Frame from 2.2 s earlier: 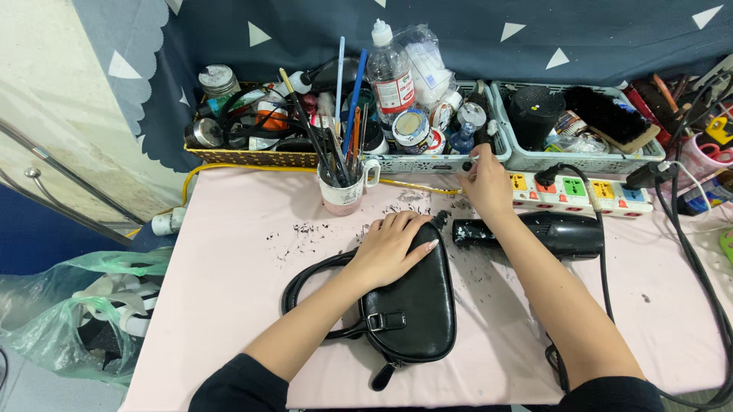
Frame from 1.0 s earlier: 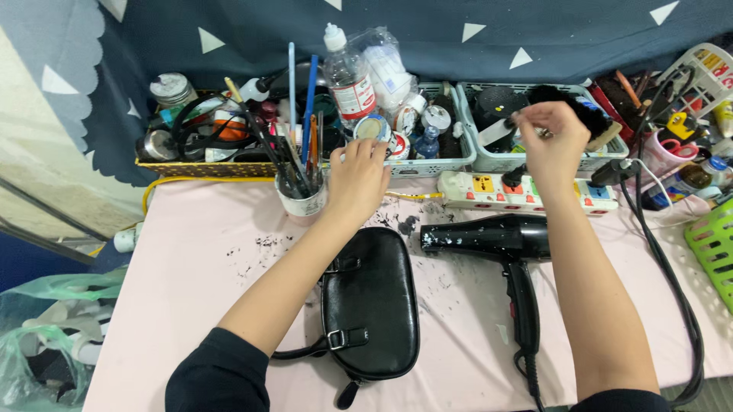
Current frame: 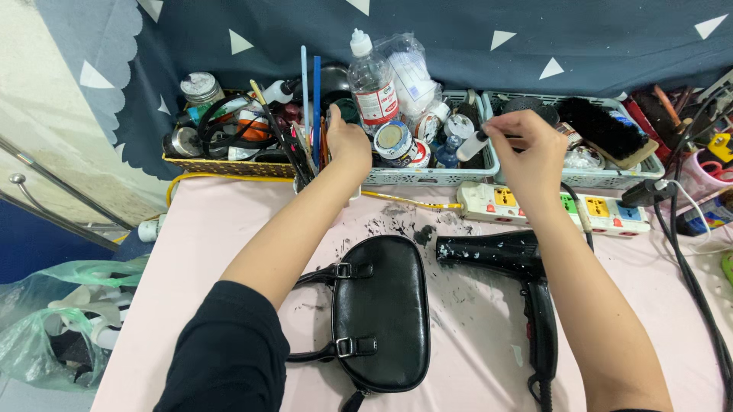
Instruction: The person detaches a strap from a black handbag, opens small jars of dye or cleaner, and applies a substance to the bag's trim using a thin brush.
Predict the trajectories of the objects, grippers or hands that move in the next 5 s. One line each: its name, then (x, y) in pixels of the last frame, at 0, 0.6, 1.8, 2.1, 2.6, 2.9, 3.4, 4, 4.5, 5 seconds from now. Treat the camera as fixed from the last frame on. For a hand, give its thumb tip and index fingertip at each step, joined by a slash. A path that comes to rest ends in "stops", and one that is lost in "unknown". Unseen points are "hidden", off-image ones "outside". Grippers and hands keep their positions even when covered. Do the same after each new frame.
small white jar with light blue label: hidden (338, 166) (416, 223) (403, 250) (389, 306) (384, 360) (435, 300) (410, 302) (384, 240) (388, 233)
black jar lid: hidden (342, 157) (429, 209) (416, 229) (410, 297) (425, 348) (487, 258) (435, 243) (427, 262) (409, 279)
black leather handbag: (381, 314) (381, 314) (381, 314) (381, 314) (381, 314) (381, 314) (381, 314) (349, 314) (328, 299) (327, 300)
left hand: (352, 148)/(344, 139) (333, 183)/(321, 137) (428, 242)/(408, 181) (418, 270)/(393, 223) (395, 342)/(404, 312) (371, 361)/(401, 381) (441, 335)/(450, 280) (408, 336)/(423, 292) (387, 270)/(381, 219) (377, 256)/(389, 216)
right hand: (489, 128)/(494, 123) (360, 142)/(366, 135) (420, 215)/(418, 192) (401, 234)/(416, 220) (392, 309)/(393, 280) (418, 364)/(398, 315) (500, 277)/(502, 229) (428, 266)/(449, 222) (420, 286)/(436, 241) (411, 305)/(416, 257)

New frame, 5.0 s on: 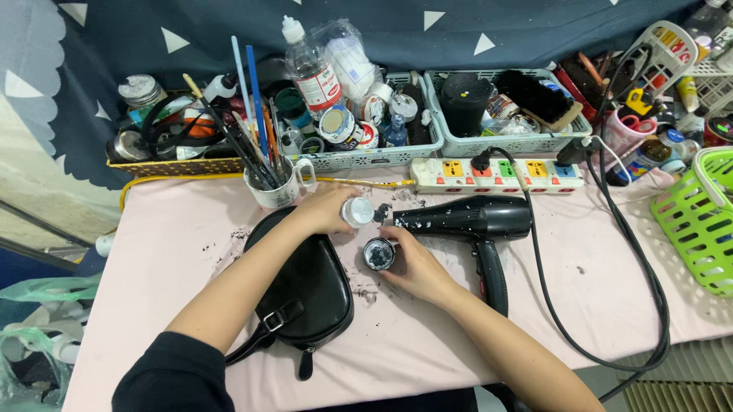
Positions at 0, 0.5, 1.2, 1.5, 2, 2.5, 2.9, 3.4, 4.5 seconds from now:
small white jar with light blue label: (357, 213) (352, 214) (325, 202) stops
black jar lid: (379, 253) (381, 245) (375, 231) (365, 214) (359, 217) stops
dark-labelled jar with white and beige lid: (339, 127) (339, 127) (339, 127) (339, 127) (339, 127) (340, 123) (310, 130) (302, 130) (302, 130)
clear plastic bag of cotton swabs: (348, 63) (348, 63) (348, 63) (348, 63) (348, 63) (348, 63) (348, 63) (400, 25) (338, 99)
left hand: (349, 236)/(356, 197) (351, 239)/(347, 180) (274, 208)/(253, 210) (280, 206)/(254, 200) (285, 205)/(246, 173) (283, 203)/(248, 176) (283, 203)/(247, 175) (280, 206)/(246, 178) (279, 187)/(237, 155)
right hand: (382, 275)/(383, 230) (379, 266)/(384, 224) (365, 247)/(373, 200) (356, 230)/(362, 187) (335, 159)/(348, 112) (332, 141)/(352, 108) (315, 131)/(327, 103) (400, 62)/(426, 54) (337, 147)/(340, 120)

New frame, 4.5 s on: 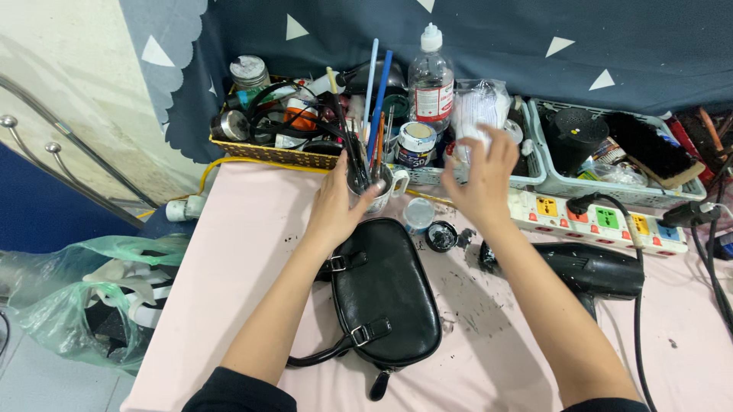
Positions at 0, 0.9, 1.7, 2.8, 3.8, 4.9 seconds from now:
bunch of paintbrushes: (364, 135) (370, 134) (368, 134) (344, 132) stops
left hand: (376, 193)/(341, 152) (363, 182)/(353, 152) (349, 177)/(347, 150) (361, 155)/(355, 149) (361, 157)/(348, 147) (363, 158)/(349, 150)
right hand: (447, 165)/(462, 139) (440, 142)/(444, 143) (389, 155)/(397, 154) (389, 166)/(395, 164) (386, 166)/(396, 164) (392, 157)/(408, 165)

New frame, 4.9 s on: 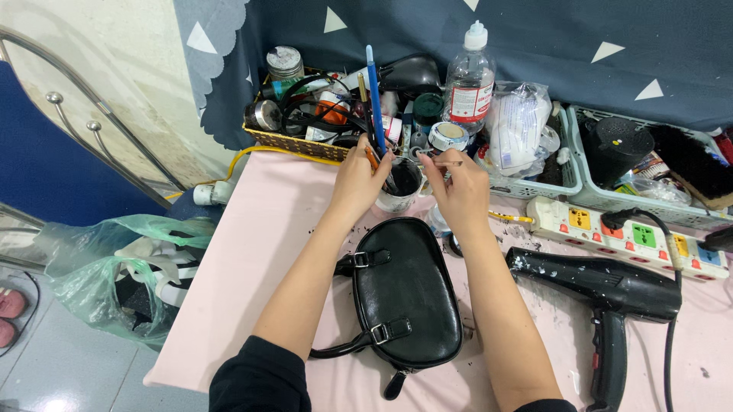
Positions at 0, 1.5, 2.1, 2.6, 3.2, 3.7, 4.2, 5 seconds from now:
thin paintbrush: (433, 162) (439, 167) (441, 168) (425, 169) (427, 176) (436, 172) (437, 169) (398, 153)
right hand: (423, 157)/(438, 165) (430, 167)/(437, 162) (430, 167)/(444, 168) (426, 172)/(438, 173) (422, 178)/(423, 173) (425, 171)/(433, 169) (427, 167)/(438, 169) (399, 152)/(413, 149)

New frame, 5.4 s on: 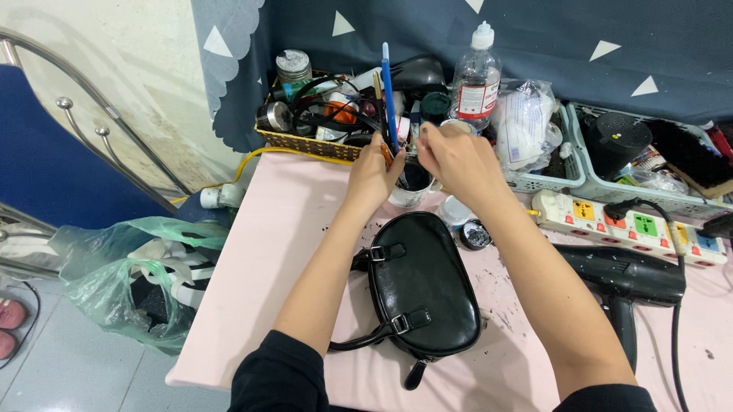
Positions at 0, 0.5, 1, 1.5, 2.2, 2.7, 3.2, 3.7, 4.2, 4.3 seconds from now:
thin paintbrush: (417, 145) (419, 146) (420, 157) (438, 156) (430, 156) (436, 156) (427, 157) (429, 156) (435, 152) (434, 152)
right hand: (418, 142)/(431, 136) (420, 145)/(432, 137) (420, 155)/(431, 153) (435, 148)/(448, 147) (423, 151)/(440, 155) (426, 149)/(443, 156) (420, 152)/(436, 157) (422, 151)/(439, 158) (431, 147)/(447, 153) (431, 148)/(448, 155)

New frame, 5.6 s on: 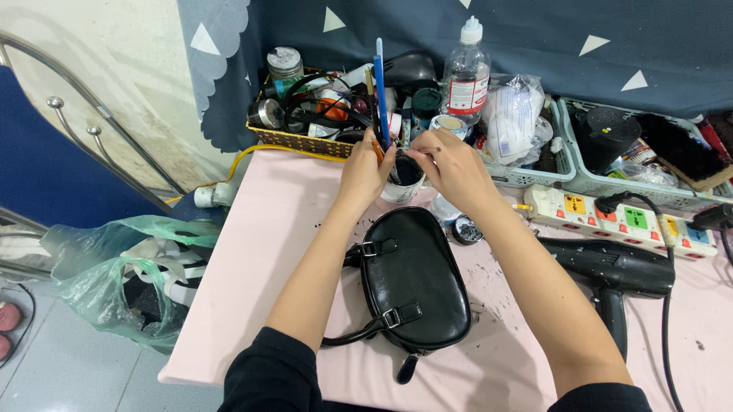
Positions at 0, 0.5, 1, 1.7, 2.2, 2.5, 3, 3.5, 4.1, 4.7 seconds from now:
bunch of paintbrushes: (380, 118) (379, 118) (378, 118) (380, 119) (380, 118) (380, 119) (376, 119) (386, 118) (396, 116) (397, 122)
thin paintbrush: (417, 151) (423, 154) (420, 157) (423, 151) (423, 152) (448, 158) (444, 166) (422, 147) (402, 170) (463, 123)
right hand: (410, 155)/(421, 149) (417, 159)/(420, 152) (416, 162)/(420, 156) (417, 152)/(422, 148) (421, 156)/(425, 151) (449, 152)/(461, 149) (439, 160)/(454, 160) (419, 150)/(432, 135) (400, 181)/(403, 169) (454, 126)/(463, 119)

